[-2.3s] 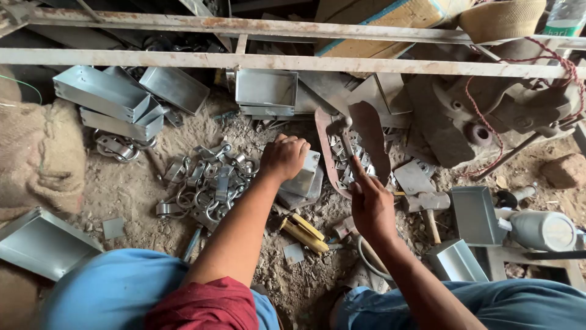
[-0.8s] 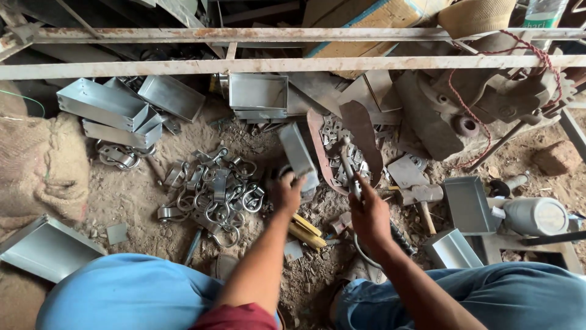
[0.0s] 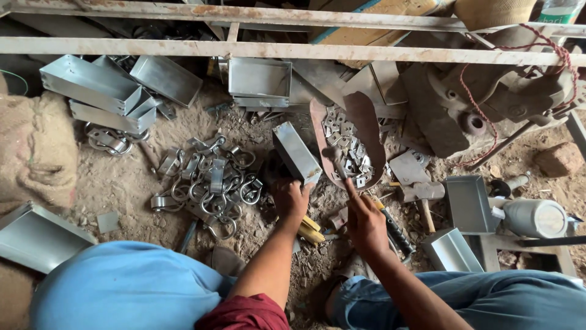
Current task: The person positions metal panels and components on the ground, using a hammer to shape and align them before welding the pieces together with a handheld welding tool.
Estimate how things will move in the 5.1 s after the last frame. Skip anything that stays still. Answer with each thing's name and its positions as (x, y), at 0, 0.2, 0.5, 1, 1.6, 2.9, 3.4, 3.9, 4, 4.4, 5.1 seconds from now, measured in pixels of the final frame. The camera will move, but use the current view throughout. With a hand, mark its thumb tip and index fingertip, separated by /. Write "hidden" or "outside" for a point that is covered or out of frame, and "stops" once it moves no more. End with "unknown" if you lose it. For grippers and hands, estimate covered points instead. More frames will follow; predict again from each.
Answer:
galvanized sheet-metal box: (297, 153) (296, 153) (297, 153) (297, 148) (295, 149) (291, 152) (288, 138) (275, 164) (271, 163) (295, 174) (286, 170)
ball-peen hammer: (342, 172) (336, 179) (333, 182) (329, 186) (324, 187) (335, 180) (350, 171) (349, 173) (350, 175) (345, 172) (346, 168)
left hand: (312, 182)/(301, 188) (311, 182)/(301, 187) (313, 181)/(303, 185) (312, 179)/(303, 186) (311, 181)/(302, 188) (309, 181)/(301, 189) (289, 148)/(285, 147) (312, 178)/(308, 187) (311, 173)/(306, 180) (301, 136)/(304, 132) (290, 161)/(291, 162)
right hand: (350, 205)/(349, 180) (349, 208)/(342, 183) (345, 209)/(336, 186) (343, 210)/(330, 187) (336, 213)/(327, 189) (346, 208)/(341, 183) (351, 195)/(357, 173) (348, 200)/(357, 178) (349, 200)/(356, 178) stops

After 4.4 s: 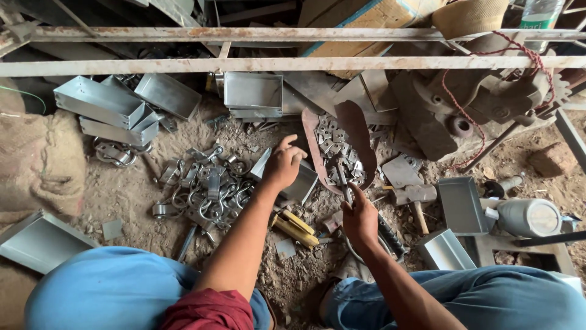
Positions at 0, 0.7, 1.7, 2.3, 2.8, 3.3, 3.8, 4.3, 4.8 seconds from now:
galvanized sheet-metal box: (295, 182) (287, 180) (294, 176) (294, 176) (296, 174) (293, 172) (299, 155) (304, 155) (304, 153)
ball-peen hammer: (343, 180) (344, 176) (322, 185) (320, 180) (327, 173) (324, 182) (351, 165) (344, 158) (341, 169)
left hand: (299, 145)/(303, 141) (291, 171)/(291, 171) (293, 160)/(290, 148) (293, 158)/(289, 154) (293, 160)/(290, 155) (293, 160)/(293, 151) (301, 153)/(295, 153) (312, 172)/(302, 174) (315, 170)/(304, 173)
right hand: (345, 205)/(350, 184) (347, 203)/(351, 182) (335, 212)/(327, 191) (331, 199)/(320, 183) (334, 194)/(329, 175) (332, 206)/(328, 185) (353, 194)/(358, 171) (354, 189)/(348, 165) (351, 198)/(342, 173)

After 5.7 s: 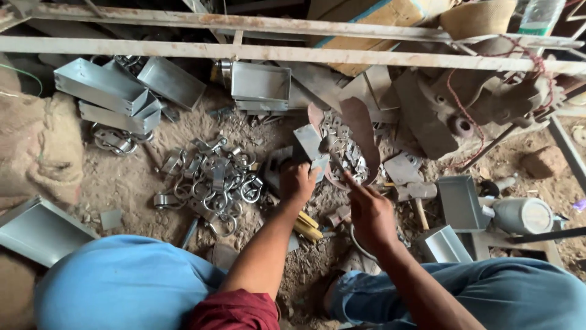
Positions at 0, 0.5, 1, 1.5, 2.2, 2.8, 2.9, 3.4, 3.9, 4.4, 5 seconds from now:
galvanized sheet-metal box: (309, 148) (311, 148) (307, 148) (311, 148) (308, 151) (306, 155) (297, 159) (278, 161) (273, 164) (276, 157) (279, 163)
ball-peen hammer: (340, 166) (333, 177) (331, 171) (342, 168) (350, 163) (362, 161) (361, 162) (356, 170) (348, 181) (344, 181) (332, 173)
left hand: (319, 166)/(308, 168) (319, 170)/(310, 172) (317, 170)/(307, 173) (320, 166)/(310, 170) (314, 171)/(304, 174) (308, 152)/(301, 158) (302, 148)/(296, 152) (303, 178)/(290, 175) (295, 176)/(289, 175) (286, 152)/(285, 158) (290, 160)/(288, 161)
right hand: (355, 199)/(346, 174) (344, 200)/(334, 176) (350, 204)/(340, 180) (351, 200)/(346, 176) (354, 198)/(354, 172) (365, 192)/(370, 166) (362, 193)/(369, 168) (358, 199)/(364, 177) (350, 205)/(359, 184) (347, 199)/(350, 189) (339, 200)/(338, 179)

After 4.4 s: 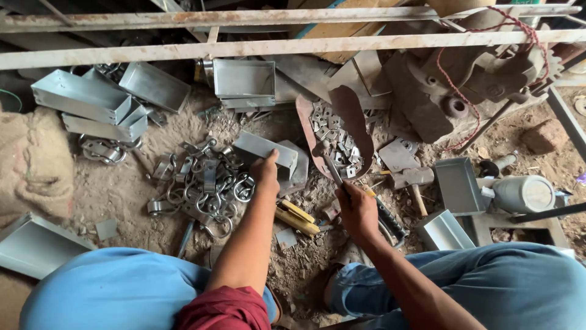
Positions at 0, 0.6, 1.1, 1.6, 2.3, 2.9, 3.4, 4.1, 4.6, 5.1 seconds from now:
galvanized sheet-metal box: (266, 155) (270, 161) (270, 157) (274, 159) (273, 158) (274, 157) (274, 161) (271, 158) (272, 153) (281, 157)
ball-peen hammer: (333, 171) (321, 165) (315, 177) (309, 186) (317, 174) (322, 164) (322, 170) (330, 182) (335, 178) (339, 180)
left hand: (276, 149)/(276, 155) (281, 157)/(279, 158) (281, 158)/(281, 161) (286, 156)/(284, 162) (284, 159)/(283, 162) (285, 159)/(283, 162) (284, 160)/(282, 163) (296, 179)/(282, 181) (289, 170)/(290, 177) (263, 163)/(264, 168)
right hand: (338, 189)/(340, 179) (331, 190)/(328, 170) (326, 202)/(320, 180) (324, 204)/(316, 185) (331, 199)/(321, 181) (332, 192)/(327, 170) (335, 195)/(325, 171) (334, 200)/(337, 177) (335, 197)/(342, 175) (339, 198)/(345, 174)

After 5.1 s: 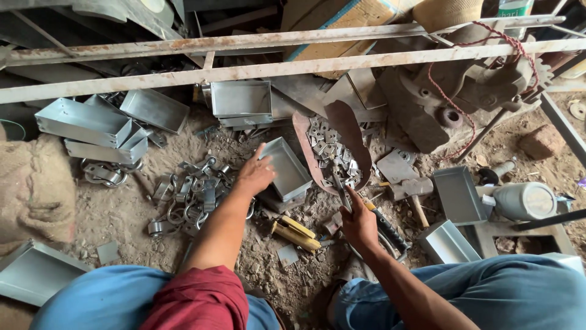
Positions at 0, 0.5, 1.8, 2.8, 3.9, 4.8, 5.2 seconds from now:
galvanized sheet-metal box: (284, 169) (277, 180) (283, 181) (279, 182) (290, 161) (291, 161) (296, 161)
ball-peen hammer: (342, 191) (338, 164) (322, 181) (326, 165) (325, 173) (310, 183) (308, 178)
left hand: (267, 174)/(267, 179) (277, 159)/(278, 161) (284, 165)/(283, 164) (284, 169)/(280, 168) (304, 177)/(298, 177) stops
right hand: (343, 209)/(347, 185) (340, 192)/(342, 167) (327, 202)/(319, 179) (331, 192)/(329, 167) (339, 198)/(328, 175) (328, 203)/(312, 187) (329, 201)/(315, 181)

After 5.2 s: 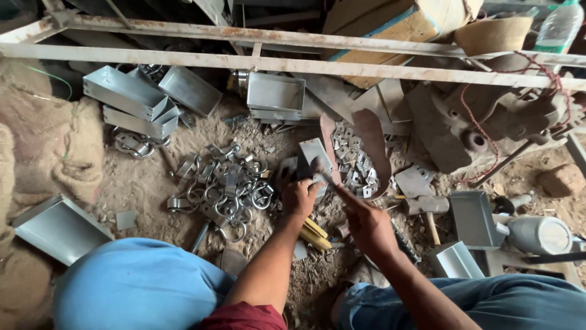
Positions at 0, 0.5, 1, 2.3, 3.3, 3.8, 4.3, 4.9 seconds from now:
galvanized sheet-metal box: (314, 162) (314, 175) (297, 182) (300, 181) (300, 191) (308, 174) (306, 168) (306, 168)
ball-peen hammer: (330, 181) (370, 171) (369, 164) (351, 172) (338, 183) (341, 239) (290, 274) (342, 312)
left hand: (320, 181)/(311, 181) (318, 170)/(313, 166) (307, 151)/(295, 161) (300, 154)/(299, 155) (301, 160)/(297, 160) (312, 168)/(302, 162) (329, 207)/(345, 186) (369, 290)/(368, 259)
right hand: (347, 206)/(336, 184) (371, 199)/(376, 173) (369, 196)/(375, 170) (355, 205)/(353, 181) (341, 207)/(339, 183) (342, 248)/(340, 230) (308, 305)/(292, 277) (385, 202)/(394, 180)

